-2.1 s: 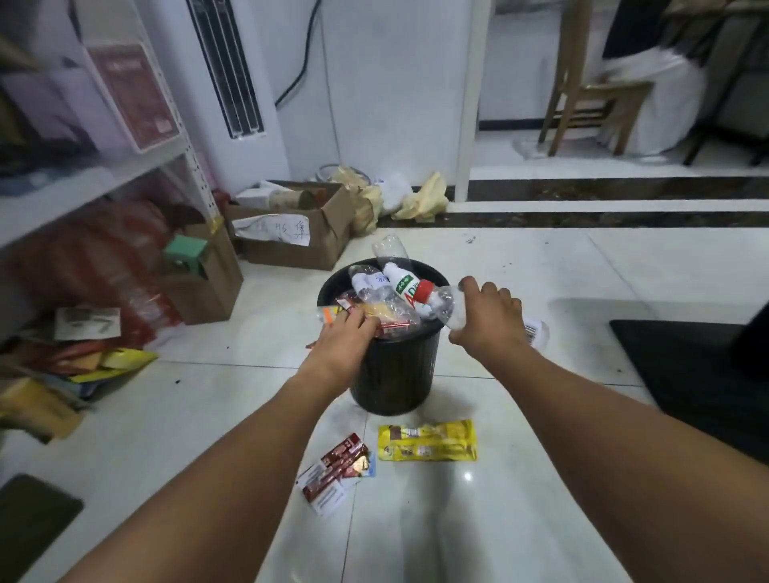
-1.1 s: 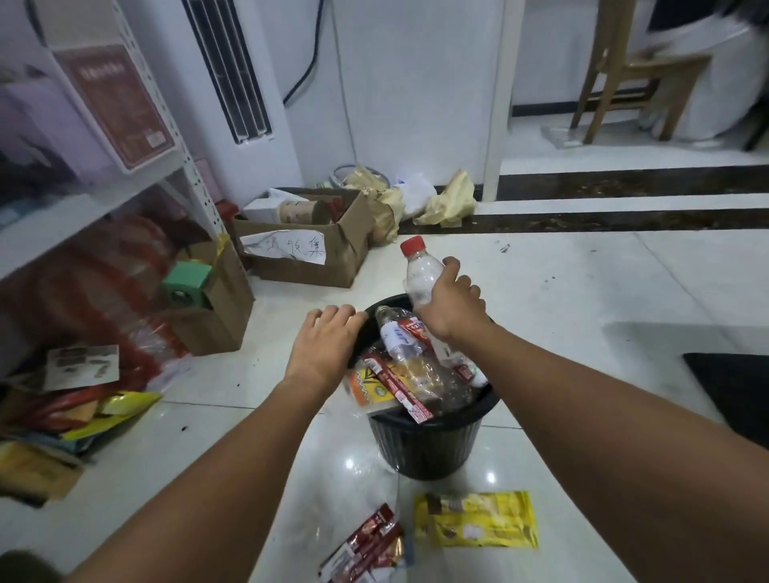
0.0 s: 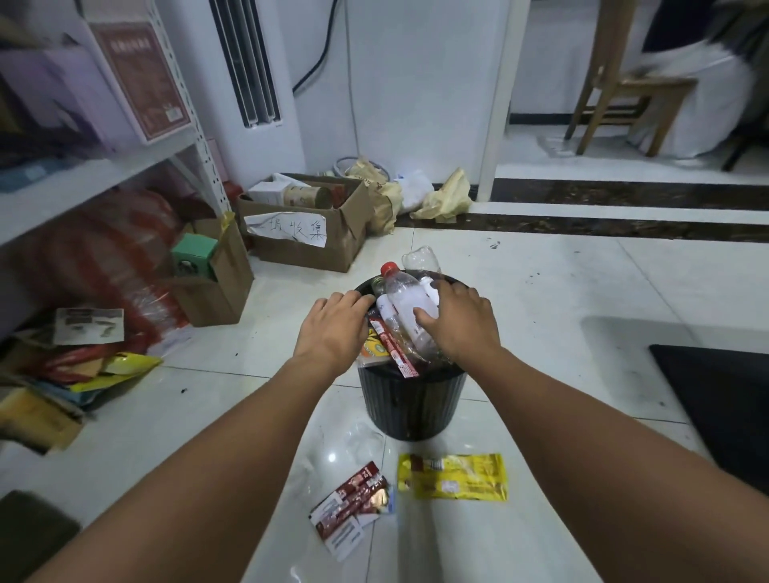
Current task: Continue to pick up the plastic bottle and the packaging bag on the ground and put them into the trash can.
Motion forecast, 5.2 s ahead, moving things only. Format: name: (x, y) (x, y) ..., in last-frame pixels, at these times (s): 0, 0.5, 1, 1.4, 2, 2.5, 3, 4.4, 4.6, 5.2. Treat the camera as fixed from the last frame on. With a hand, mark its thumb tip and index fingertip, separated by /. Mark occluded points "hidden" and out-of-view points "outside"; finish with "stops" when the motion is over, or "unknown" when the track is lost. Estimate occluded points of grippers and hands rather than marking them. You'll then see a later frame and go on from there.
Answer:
red Nescafe stick packet: (353, 505) (353, 505) (353, 505) (353, 505) (353, 505) (347, 523) (403, 410) hidden hidden hidden
clear plastic cup: hidden (308, 488) (308, 488) (308, 488) (309, 484) (321, 467) (333, 419) (368, 293) (364, 287) (364, 287)
left hand: (366, 310)/(372, 288) (333, 418)/(337, 393) (303, 478)/(313, 441) (297, 495)/(316, 454) (303, 489)/(303, 450) (319, 479)/(316, 441) (339, 437)/(324, 393) (347, 263)/(339, 254) (354, 249)/(339, 253) (379, 282)/(360, 253)
right hand: (417, 303)/(435, 279) (424, 412)/(417, 393) (401, 451)/(398, 437) (379, 451)/(372, 434) (368, 481)/(356, 457) (367, 514)/(358, 488) (421, 429)/(420, 407) (461, 291)/(458, 286) (467, 283)/(463, 274) (514, 276)/(513, 241)

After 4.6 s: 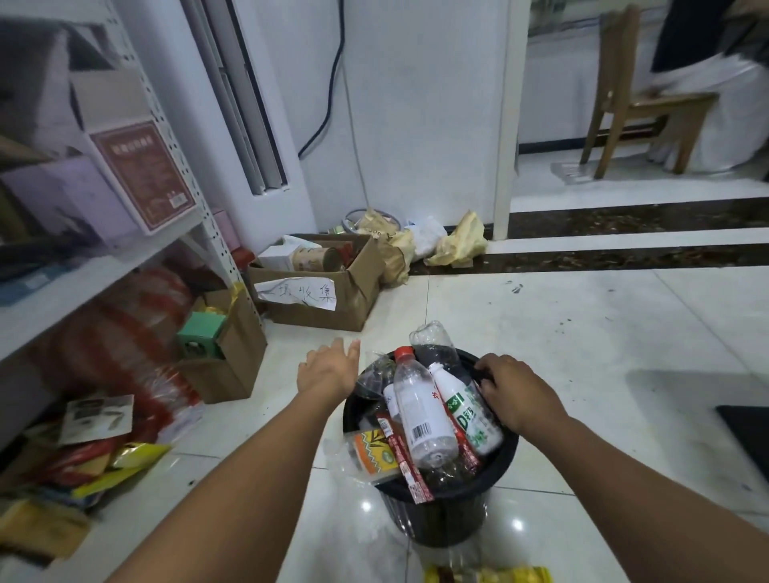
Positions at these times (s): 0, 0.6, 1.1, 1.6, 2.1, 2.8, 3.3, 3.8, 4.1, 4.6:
small colorful sachet: outside outside outside outside outside outside outside outside outside (472, 557)
left hand: (351, 340)/(337, 340) (362, 429)/(341, 384) outside outside outside outside outside outside outside outside
right hand: (482, 374)/(478, 359) (530, 442)/(526, 377) unknown

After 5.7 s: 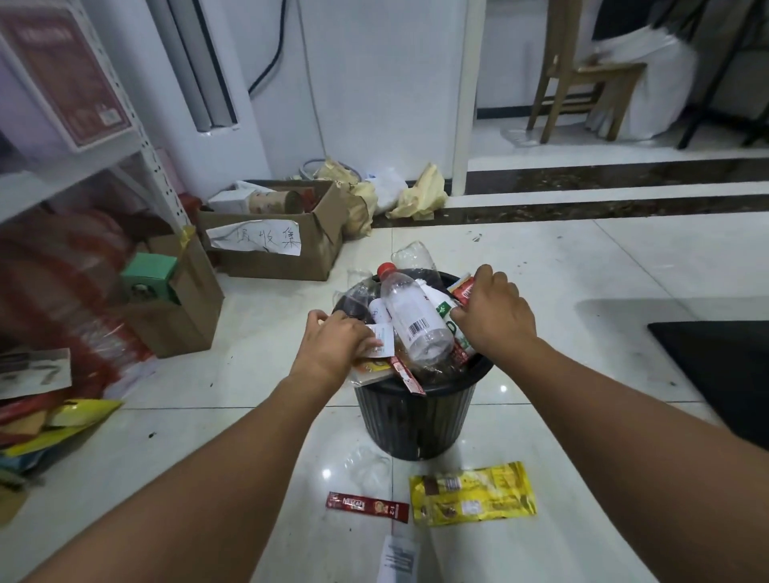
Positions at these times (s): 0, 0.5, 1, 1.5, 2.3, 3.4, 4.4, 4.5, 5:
long yellow wrapper: (472, 494) (472, 494) (472, 494) (472, 494) (472, 494) (471, 502) (482, 534) (482, 543) (506, 531)
small colorful sachet: (464, 290) (446, 312) (455, 326) (460, 331) (469, 338) stops
white printed packet: (377, 340) (372, 341) (371, 342) (361, 342) stops
white printed packet: (399, 560) (399, 560) (399, 560) (399, 560) hidden (411, 556) (415, 558) (418, 556) (416, 493)
left hand: (381, 332)/(372, 337) (357, 322)/(360, 295) (354, 341)/(354, 310) (364, 437)/(358, 400) (430, 561)/(411, 520) (405, 573)/(397, 533) (402, 569)/(409, 536) (404, 565)/(409, 535) (394, 554)/(404, 506)
right hand: (453, 305)/(480, 278) (440, 307)/(468, 282) (454, 331)/(455, 292) (485, 390)/(483, 347) (472, 494)/(467, 456) (471, 508)/(465, 472) (471, 532)/(462, 496) (471, 553)/(460, 521) (501, 527)/(482, 496)

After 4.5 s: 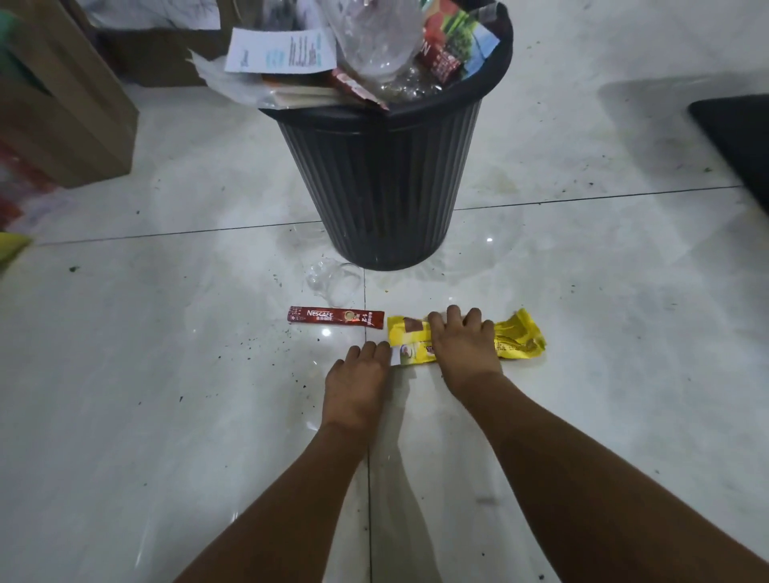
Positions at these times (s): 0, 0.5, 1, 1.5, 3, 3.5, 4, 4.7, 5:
long yellow wrapper: (466, 338) (492, 317) (658, 56) outside (480, 28) outside (487, 3) (520, 185) (520, 185)
white printed packet: (394, 356) (383, 273) (355, 66) (311, 21) (325, 77) stops
left hand: (378, 364)/(383, 338) (362, 349)/(373, 301) (389, 98)/(364, 59) (288, 21)/outside outside (234, 46)/outside (228, 106)/(241, 12) outside outside
right hand: (453, 349)/(442, 322) (489, 314)/(468, 286) outside outside outside outside (505, 30)/outside outside (592, 59)/(585, 37)

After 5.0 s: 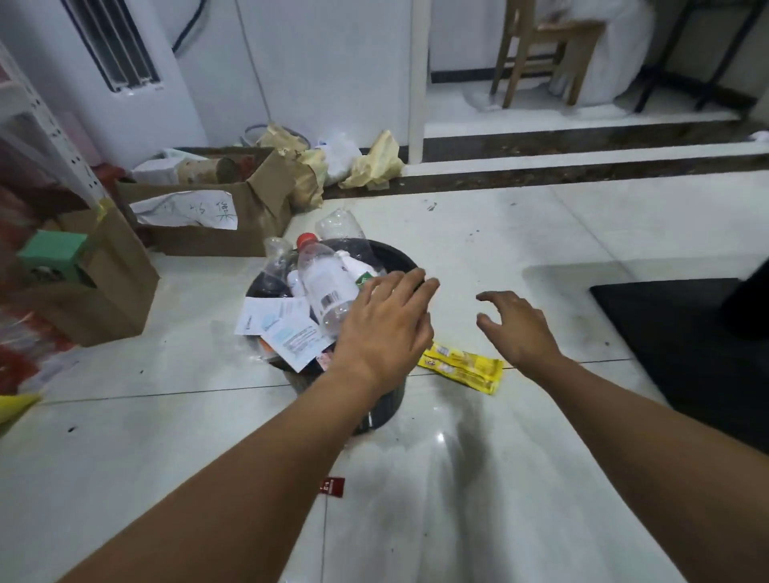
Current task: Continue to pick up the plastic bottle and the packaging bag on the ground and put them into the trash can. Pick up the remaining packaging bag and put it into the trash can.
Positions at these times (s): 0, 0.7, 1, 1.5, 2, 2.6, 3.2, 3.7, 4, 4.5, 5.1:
long yellow wrapper: (460, 365) (460, 365) (452, 360) (466, 393) (468, 410) (444, 428) (493, 409) (528, 294) (502, 257) (414, 221) (350, 248)
red Nescafe stick packet: (332, 487) (332, 487) (332, 487) (332, 487) (332, 487) (301, 502) (341, 477) (270, 288) (309, 311) (284, 310) (284, 310)
left hand: (424, 310)/(431, 277) (466, 432)/(472, 406) (437, 459)/(442, 434) (412, 448)/(412, 426) (360, 484)/(355, 462) (315, 500)/(324, 475) (327, 519)/(363, 484) (261, 316)/(287, 296) (289, 310)/(310, 284) (225, 283)/(242, 249) (189, 300)/(203, 267)
right hand: (481, 313)/(478, 294) (492, 368)/(498, 336) (452, 380)/(462, 341) (476, 390)/(469, 373) (481, 417)/(472, 406) (450, 430)/(450, 431) (502, 417)/(500, 418) (531, 298)/(537, 293) (503, 259)/(504, 249) (411, 240)/(435, 233) (347, 228)/(383, 236)

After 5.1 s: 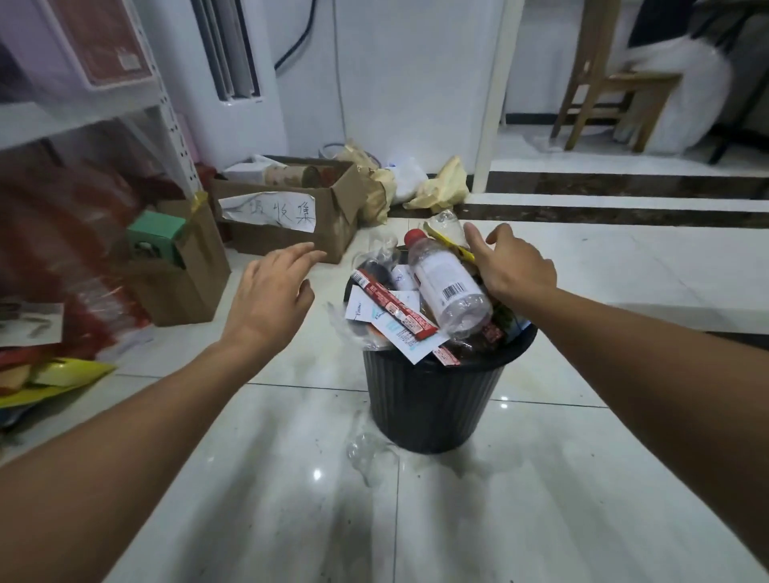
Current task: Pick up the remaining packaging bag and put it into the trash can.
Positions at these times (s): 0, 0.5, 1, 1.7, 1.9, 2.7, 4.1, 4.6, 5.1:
long yellow wrapper: (459, 249) (489, 276) (489, 276) (489, 276) (489, 276) (504, 254) (513, 271) (533, 270) (558, 261)
clear plastic cup: (371, 453) (371, 453) (373, 460) (376, 470) (374, 469) (485, 360) hidden (516, 304) (516, 304)
left hand: (303, 279)/(320, 249) (287, 350)/(303, 317) (366, 453)/(364, 416) (378, 479)/(374, 436) (380, 480)/(370, 431) (511, 411)/(474, 264) (379, 320)/(370, 296) (387, 315)/(381, 291) (415, 275)/(418, 217)
right hand: (468, 225)/(493, 241) (471, 321)/(468, 313) (440, 448)/(429, 434) (474, 444)/(463, 433) (465, 443)/(454, 430) (528, 271)/(538, 250) (479, 255)/(505, 251) (551, 270)/(553, 256) (601, 262)/(589, 215)

